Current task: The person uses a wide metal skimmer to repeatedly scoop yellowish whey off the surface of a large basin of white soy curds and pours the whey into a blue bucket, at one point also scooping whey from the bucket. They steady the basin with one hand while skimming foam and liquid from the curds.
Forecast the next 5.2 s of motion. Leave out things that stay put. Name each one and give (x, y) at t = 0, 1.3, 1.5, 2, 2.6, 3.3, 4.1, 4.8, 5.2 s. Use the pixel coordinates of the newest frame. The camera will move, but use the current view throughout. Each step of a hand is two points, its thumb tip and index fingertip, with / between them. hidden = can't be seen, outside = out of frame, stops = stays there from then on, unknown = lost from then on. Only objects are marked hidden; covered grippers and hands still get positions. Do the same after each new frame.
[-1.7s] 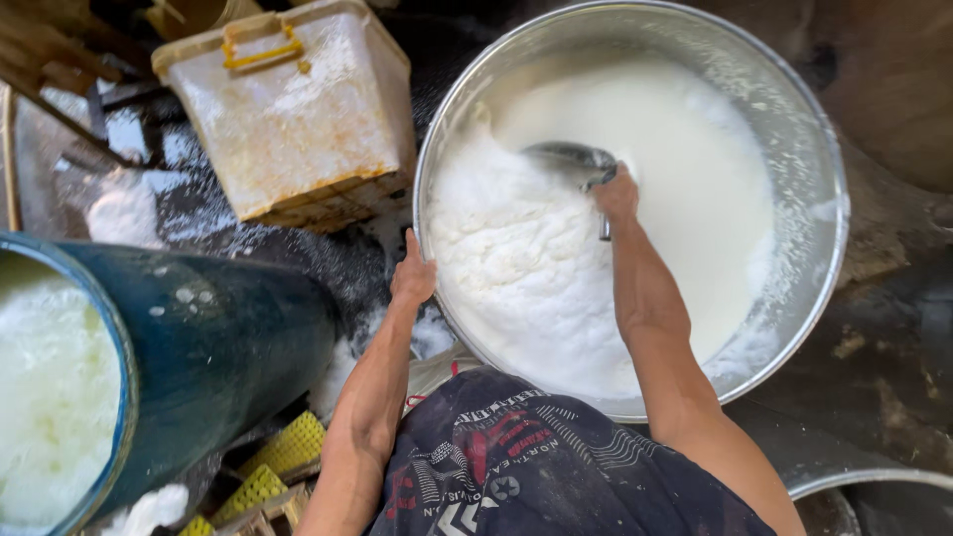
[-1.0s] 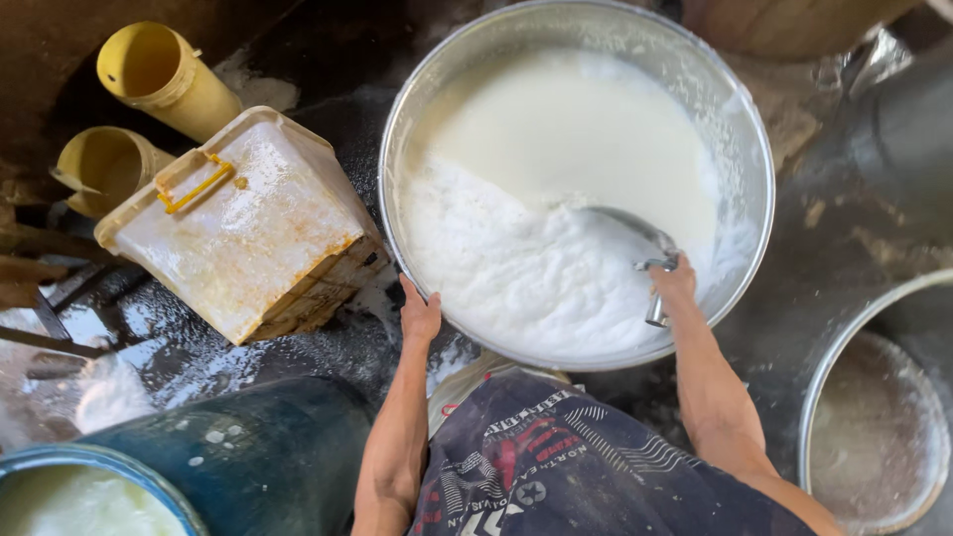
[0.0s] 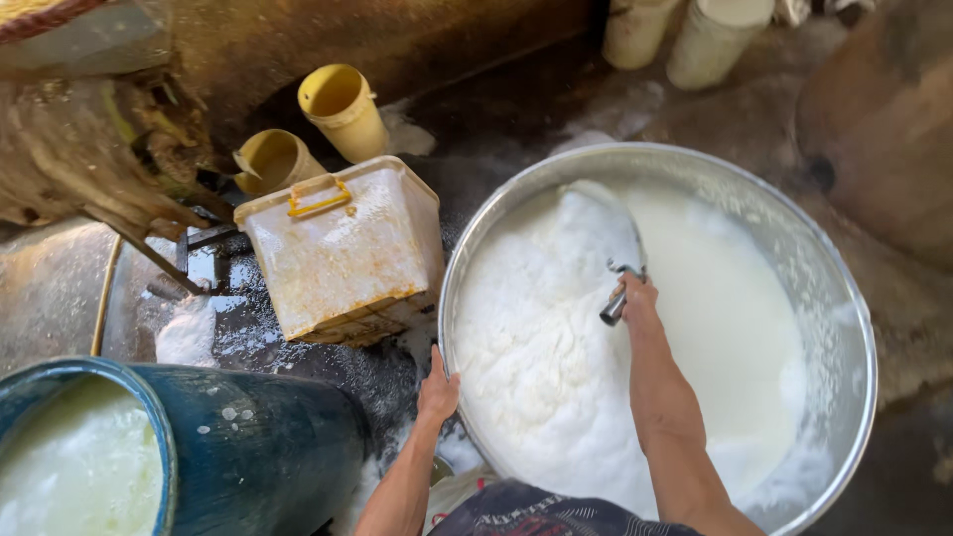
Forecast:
wide metal skimmer: (603, 235) (466, 249) (297, 207) (3, 428) (61, 534) (153, 382) (578, 308) (680, 255) (380, 164)
left hand: (459, 373)/(430, 340) (101, 506)/(64, 513) (139, 535)/outside outside outside outside (314, 418)/(295, 404) (249, 423)/(224, 414) outside
right hand: (616, 269)/(626, 264) (432, 291)/(441, 287) (325, 298)/(333, 295) (116, 421)/(126, 414) (146, 511)/(149, 510) (246, 391)/(255, 391) (583, 374)/(589, 378) (679, 315)/(679, 323) (387, 278)/(392, 277)

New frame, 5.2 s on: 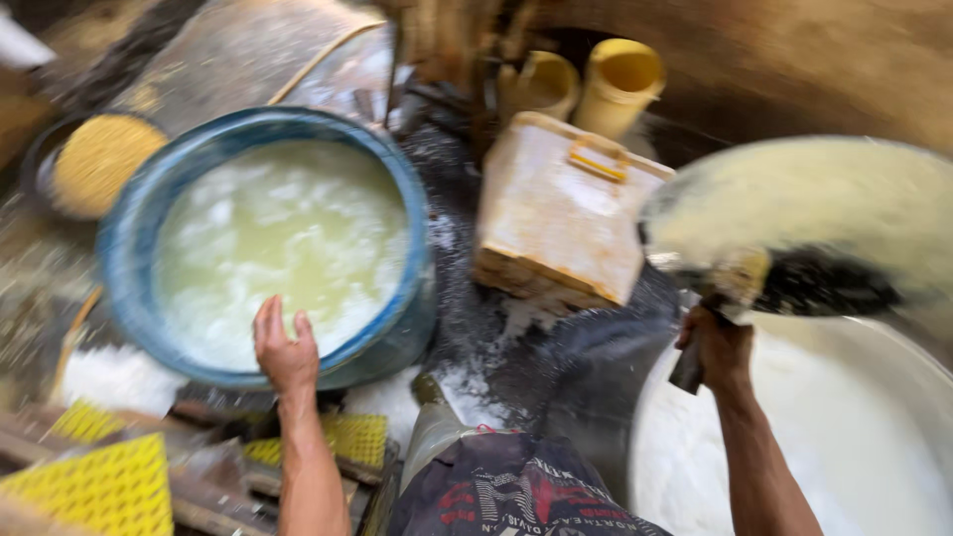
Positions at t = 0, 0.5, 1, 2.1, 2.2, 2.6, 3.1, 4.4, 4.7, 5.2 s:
wide metal skimmer: (812, 231) (298, 153) (284, 232) (618, 316) (663, 349) (804, 465) (856, 533) (892, 467) (858, 403) (832, 505)
left hand: (302, 315)/(279, 297) (285, 328)/(258, 319) (276, 327)/(249, 320) (373, 317)/(354, 303) (431, 321)/(415, 302) (560, 373)/(556, 344) (628, 397)/(625, 359) (621, 410)/(616, 366) (621, 409)/(618, 364) (640, 415)/(638, 364)
right hand: (693, 312)/(694, 314) (368, 198)/(378, 185) (331, 288)/(336, 290) (631, 407)/(634, 416) (662, 439)/(666, 449) (750, 506)/(754, 514) (774, 534)/outside (878, 496)/(878, 501) (859, 442)/(894, 454) (826, 533)/outside

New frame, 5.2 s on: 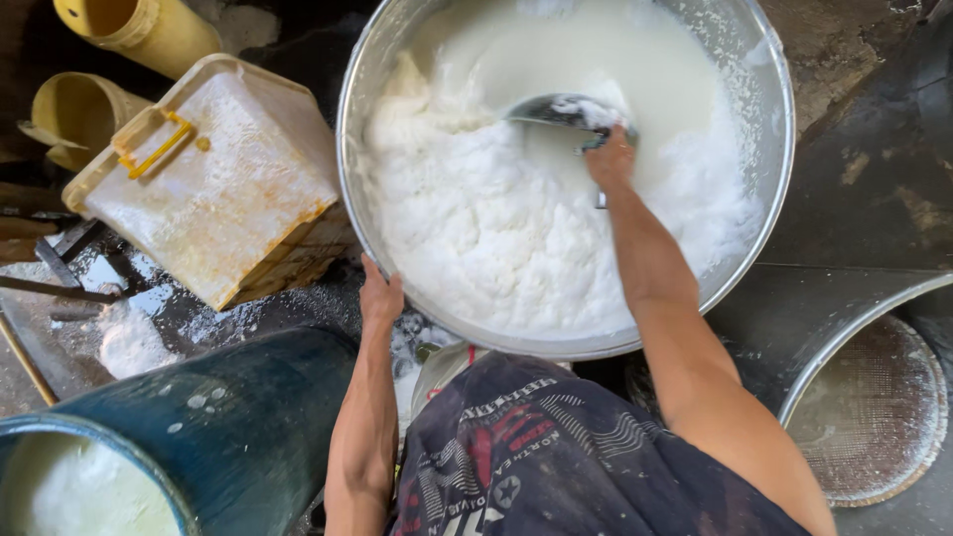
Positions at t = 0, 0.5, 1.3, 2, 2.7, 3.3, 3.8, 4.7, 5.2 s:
wide metal skimmer: (569, 116) (647, 194) (558, 90) (502, 115) (632, 210) (571, 152) (472, 45) (589, 173) (616, 223)
right hand: (586, 139)/(621, 104) (664, 238)/(687, 223) (565, 140)/(564, 146) (520, 133)/(545, 91) (648, 249)/(673, 233) (579, 202)/(580, 207) (498, 81)/(512, 69) (598, 195)/(637, 158) (626, 276)/(637, 272)

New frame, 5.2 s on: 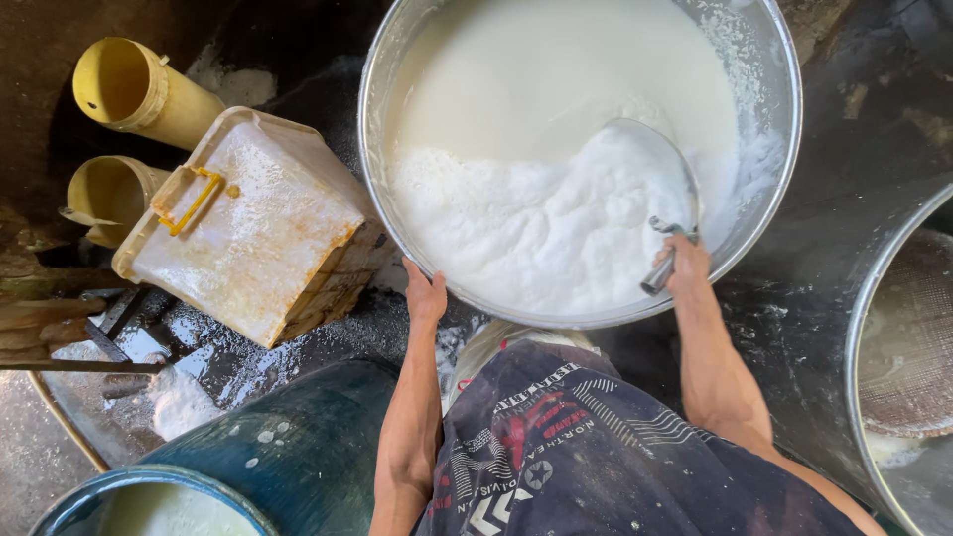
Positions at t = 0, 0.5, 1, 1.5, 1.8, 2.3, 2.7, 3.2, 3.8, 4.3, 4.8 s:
wide metal skimmer: (643, 182) (566, 82) (470, 70) (528, 144) (576, 165) (547, 78) (246, 180) outside outside outside (231, 388)
left hand: (442, 268)/(398, 249) (439, 272)/(394, 254) (437, 271)/(392, 256) (441, 269)/(402, 255) (354, 280)/(314, 273) outside (281, 508)/(295, 510) outside outside outside outside
right hand: (665, 231)/(674, 225) (580, 136)/(581, 140) (502, 89)/(509, 71) (538, 153)/(552, 120) (587, 179)/(596, 156) (563, 124)/(574, 102) (341, 253)/(345, 247) (181, 502)/(185, 492) outside (255, 490)/(254, 486) (321, 362)/(331, 363)

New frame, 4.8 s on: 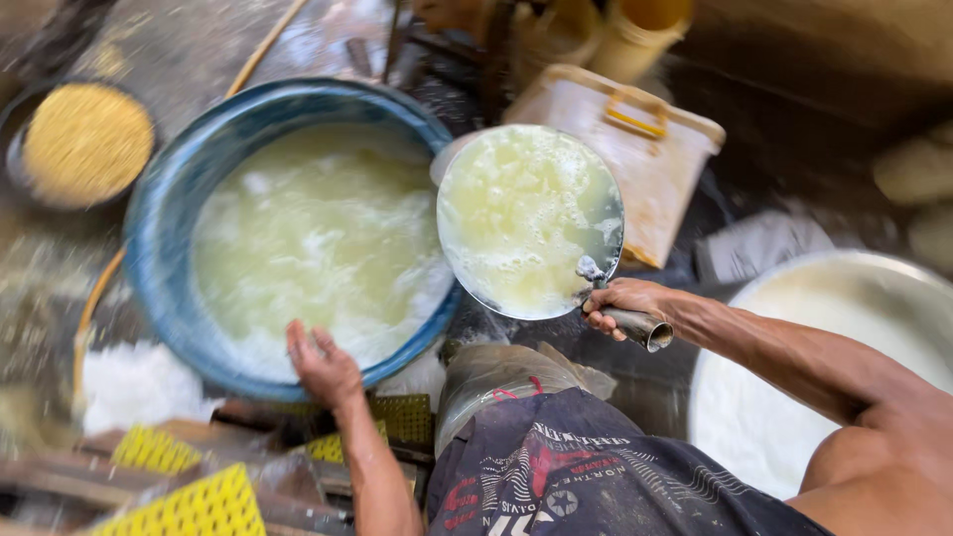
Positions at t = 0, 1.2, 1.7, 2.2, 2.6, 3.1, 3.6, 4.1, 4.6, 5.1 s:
wide metal skimmer: (530, 223) (872, 454) outside (590, 117) (318, 153) (304, 236) (375, 204) (621, 242) (819, 374) (897, 453)
left hand: (317, 326)/(298, 321) (691, 362)/(688, 334) (577, 303)/(564, 277) (352, 313)/(323, 303) (354, 304)/(318, 301) (342, 303)/(292, 311) (341, 318)/(296, 317) (335, 318)/(300, 314) (580, 324)/(562, 301) (674, 356)/(664, 322)
right hand: (586, 305)/(588, 315) (801, 471)/(797, 479) (931, 483)/(932, 499) (584, 243)/(584, 252) (390, 171)/(402, 158) (367, 261)/(370, 265) (462, 245)/(470, 251) (653, 329)/(659, 338) (776, 435)/(784, 441) (822, 464)/(824, 471)

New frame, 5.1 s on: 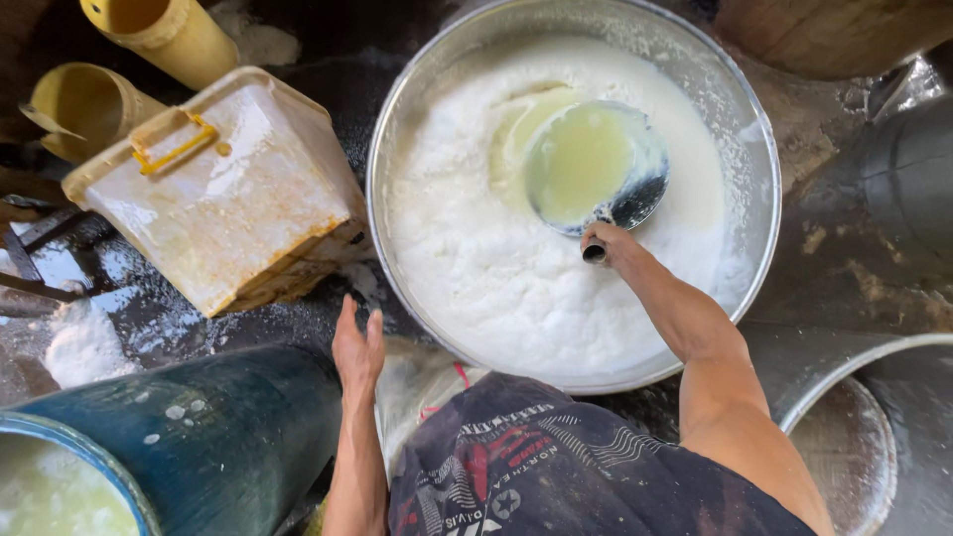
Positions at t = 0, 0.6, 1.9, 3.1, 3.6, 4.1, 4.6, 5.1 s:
wide metal skimmer: (596, 170) (743, 230) (508, 145) (614, 221) (528, 88) (521, 156) (605, 206) (636, 265)
left hand: (376, 314)/(346, 297) (395, 265)/(371, 253) (389, 261)/(372, 253) (386, 260)/(369, 250) (383, 266)/(365, 258) (385, 262)/(364, 252) stops
right hand: (571, 233)/(574, 239) (729, 303)/(760, 288) (532, 167)/(544, 134) (616, 273)/(621, 276) (551, 139)/(565, 125) (540, 171)/(553, 140) (628, 231)/(652, 210) (647, 321)/(667, 309)

